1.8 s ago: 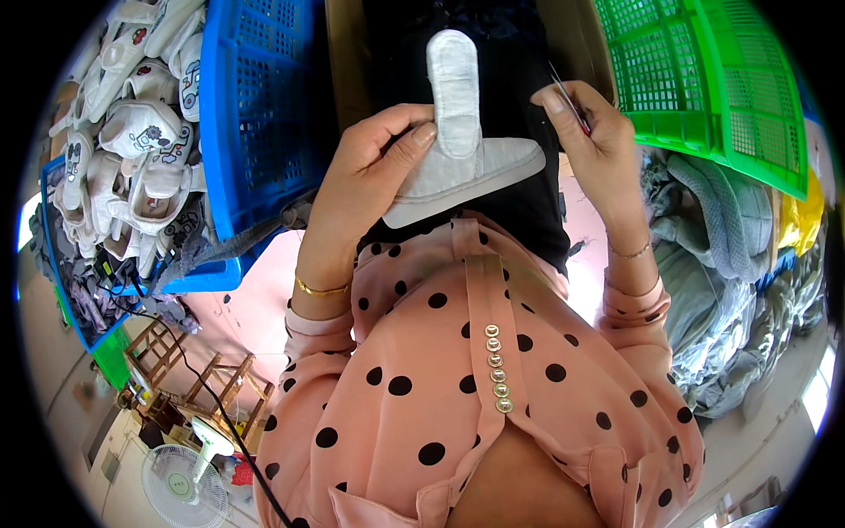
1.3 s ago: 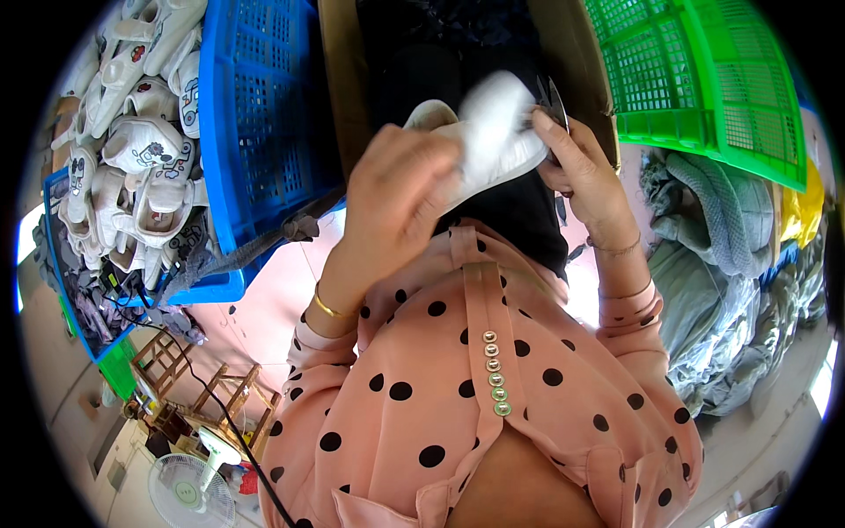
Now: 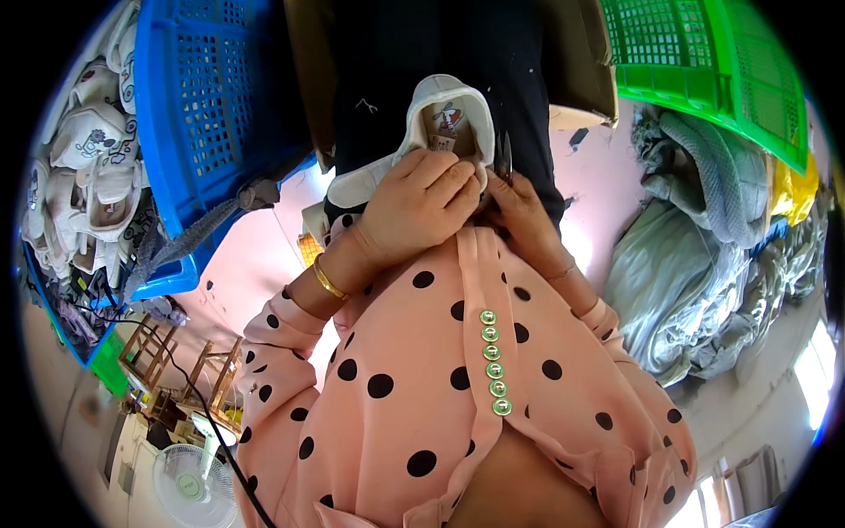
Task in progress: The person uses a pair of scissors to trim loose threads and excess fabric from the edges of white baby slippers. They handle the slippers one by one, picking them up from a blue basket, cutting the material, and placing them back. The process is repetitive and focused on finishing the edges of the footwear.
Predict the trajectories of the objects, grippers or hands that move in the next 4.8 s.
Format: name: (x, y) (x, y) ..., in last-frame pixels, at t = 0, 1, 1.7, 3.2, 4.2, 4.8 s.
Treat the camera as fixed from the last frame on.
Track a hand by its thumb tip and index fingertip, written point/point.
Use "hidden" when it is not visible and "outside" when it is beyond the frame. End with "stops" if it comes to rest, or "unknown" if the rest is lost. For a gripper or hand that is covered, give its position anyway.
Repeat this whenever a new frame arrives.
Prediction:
metal thread-snip scissors: (503, 161) (535, 149) (533, 154) (548, 184) (519, 204) (519, 200)
white baby slipper with strap: (446, 132) (464, 145) (466, 155) (484, 159) (489, 167) (490, 167)
left hand: (464, 196)/(477, 181) (484, 176)/(482, 162) (481, 209)/(483, 191) (487, 195)/(489, 188) (493, 194)/(493, 189) (495, 195)/(495, 189)
right hand: (489, 173)/(482, 183) (508, 155)/(512, 166) (508, 162)/(502, 178) (527, 200)/(556, 186) (509, 211)/(540, 232) (506, 207)/(537, 229)

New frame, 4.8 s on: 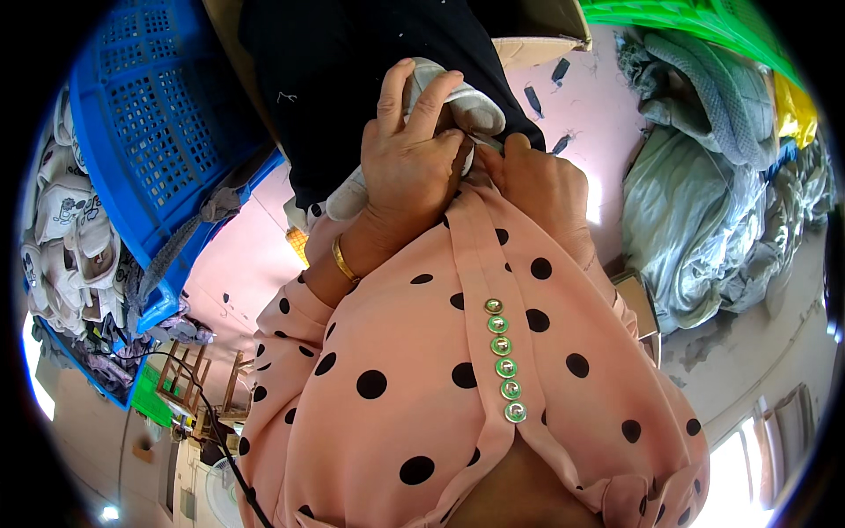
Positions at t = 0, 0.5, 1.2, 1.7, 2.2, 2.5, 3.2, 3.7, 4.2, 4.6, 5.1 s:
metal thread-snip scissors: (490, 143) (490, 142) (522, 120) (504, 96) (508, 103) (505, 95) (504, 110) (477, 89) (489, 65) (493, 23) hidden
white baby slipper with strap: (446, 114) (446, 113) (440, 112) (436, 104) (426, 110) (420, 112) (421, 79) (400, 84) (408, 82) (407, 62) hidden
left hand: (459, 142)/(457, 136) (458, 142)/(456, 137) (457, 146)/(450, 139) (450, 126)/(444, 119) (402, 89)/(398, 92) (336, 96)/(335, 60) (426, 153)/(423, 146) (392, 139)/(393, 125) (364, 138)/(357, 128) (367, 124)/(382, 112) (64, 269)/(39, 264)
right hand: (477, 153)/(519, 171) (476, 153)/(518, 171) (497, 136)/(524, 135) (480, 108)/(480, 124) (480, 111)/(480, 127) (482, 105)/(480, 125) (449, 124)/(472, 127) (441, 104)/(447, 83) (447, 86)/(444, 85) (461, 54)/(460, 68) unknown

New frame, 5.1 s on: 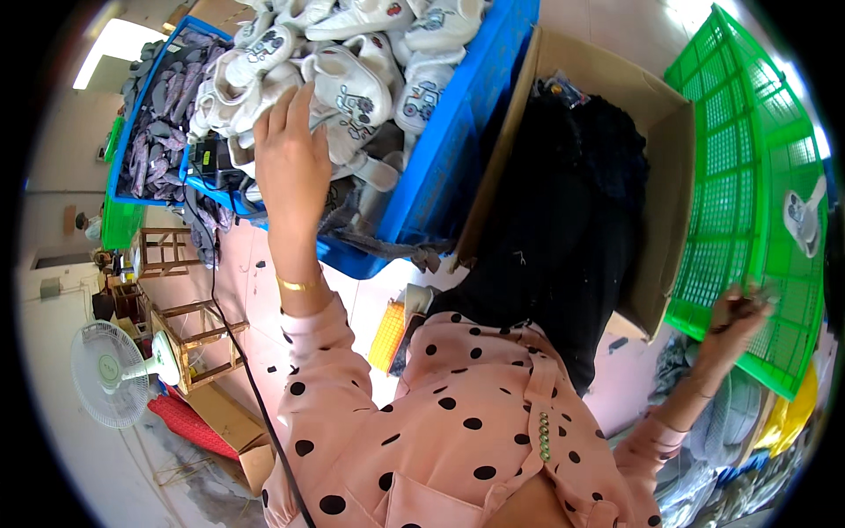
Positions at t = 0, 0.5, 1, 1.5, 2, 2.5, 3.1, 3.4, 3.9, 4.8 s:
metal thread-snip scissors: (753, 298) (642, 270) (629, 311) (608, 323) (615, 328) (565, 337) (560, 336) (548, 337) (600, 319) (569, 319)
white baby slipper with strap: (346, 87) (357, 68) (557, 304) (554, 322) (563, 319) (554, 318) (553, 312) stops
left hand: (320, 124)/(320, 86) (305, 63)/(316, 40) (528, 319)/(549, 315) (534, 334)/(543, 305) (537, 328)/(551, 323) (529, 341)/(539, 335) (524, 336)/(537, 328) (519, 340)/(533, 331) (515, 327)/(524, 326) (519, 326)/(527, 322)
right hand: (767, 302)/(749, 278) (627, 269)/(615, 265) (599, 317)/(610, 291) (588, 327)/(594, 313) (603, 324)/(611, 312) (544, 343)/(545, 347) (543, 335)/(544, 334) (538, 339)/(545, 332) (588, 308)/(595, 311) (560, 319)/(574, 322)

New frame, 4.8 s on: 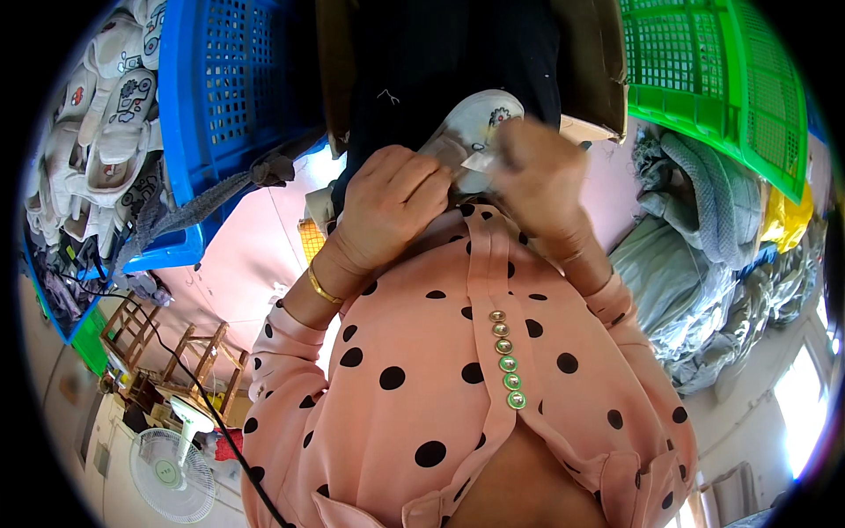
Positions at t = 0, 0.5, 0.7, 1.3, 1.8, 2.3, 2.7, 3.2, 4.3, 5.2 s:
metal thread-snip scissors: (503, 148) (509, 147) (497, 144) (497, 164) (490, 160) (484, 158) (503, 132) (507, 142) (493, 161) (476, 143)
white baby slipper with strap: (471, 139) (475, 144) (468, 155) (463, 174) (461, 174) (459, 174) (464, 168) (474, 157) (477, 162) (463, 168)
left hand: (437, 186)/(443, 177) (435, 169)/(437, 147) (431, 166)/(436, 151) (438, 168)/(448, 167) (435, 165)/(446, 166) (438, 167)/(448, 167) (436, 167)/(445, 165) (470, 180)/(476, 153) (466, 156)/(465, 160) (435, 191)/(435, 172)
right hand: (490, 153)/(511, 150) (479, 154)/(481, 139) (468, 154)/(466, 141) (487, 183)/(515, 151) (477, 181)/(510, 148) (471, 178)/(502, 146) (504, 136)/(501, 137) (494, 158)/(485, 163) (500, 171)/(535, 159) (472, 162)/(469, 147)

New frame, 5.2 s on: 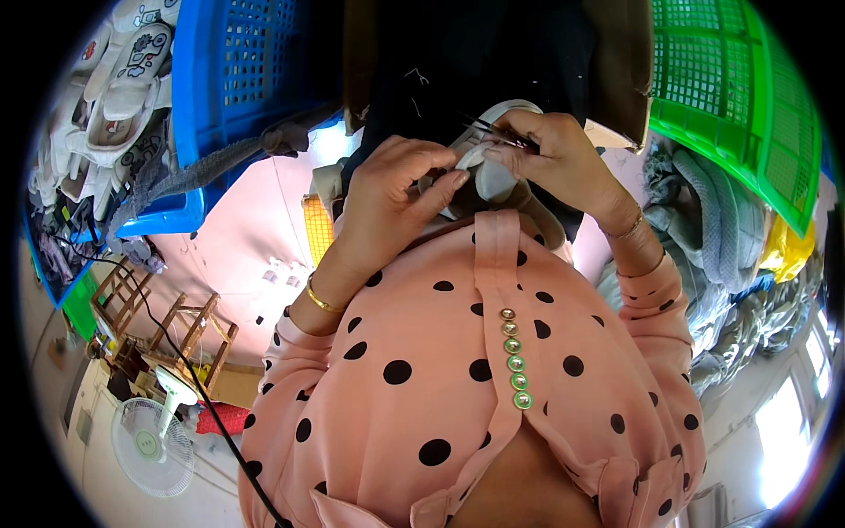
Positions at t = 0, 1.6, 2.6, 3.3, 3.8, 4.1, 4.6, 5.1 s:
metal thread-snip scissors: (502, 135) (506, 160) (491, 151) (541, 116) (560, 126) (554, 137) (592, 123) (647, 111)
white baby slipper with strap: (486, 158) (477, 169) (466, 181) (476, 96) (501, 110) (496, 116) (503, 94) (490, 56)
left hand: (455, 179)/(457, 159) (465, 165)/(473, 161) (469, 175)/(475, 165) (454, 158)/(479, 149) (445, 163)/(465, 146) (435, 135)/(451, 117) (442, 107)/(454, 99) (414, 58)/(429, 47)
right hand: (495, 153)/(494, 138) (497, 178)/(537, 165) (515, 110)/(525, 91) (517, 130)/(508, 155) (531, 142)/(515, 147) (524, 149)/(514, 155) (551, 122)/(573, 76) (600, 103)/(618, 54)

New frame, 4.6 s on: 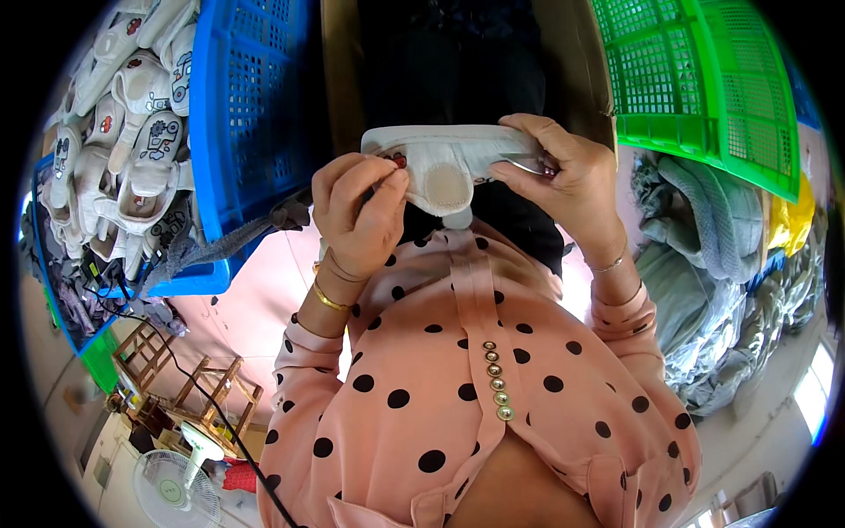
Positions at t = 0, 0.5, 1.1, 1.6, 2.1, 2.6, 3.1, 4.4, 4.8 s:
metal thread-snip scissors: (535, 164) (574, 139) (531, 191) (526, 178) (526, 175) (525, 183) (518, 181) (543, 211) (540, 211)
white baby slipper with strap: (452, 158) (426, 135) (439, 149) (478, 207) (491, 198) (495, 195) (493, 196) (494, 225) (494, 227)
left hand: (406, 178)/(409, 173) (373, 146)/(374, 143) (412, 164)/(392, 99) (451, 220)/(473, 165) (486, 179)/(491, 167) (493, 163)/(495, 157) (493, 160)/(494, 155) (487, 186)/(483, 190) (492, 170)/(493, 183)
right hand: (500, 171)/(509, 127) (529, 147)/(540, 95) (498, 192)/(500, 157) (493, 198)/(494, 167) (514, 192)/(517, 162) (519, 196)/(546, 193) (511, 192)/(540, 193) (517, 232)/(530, 200) (510, 229)/(517, 196)

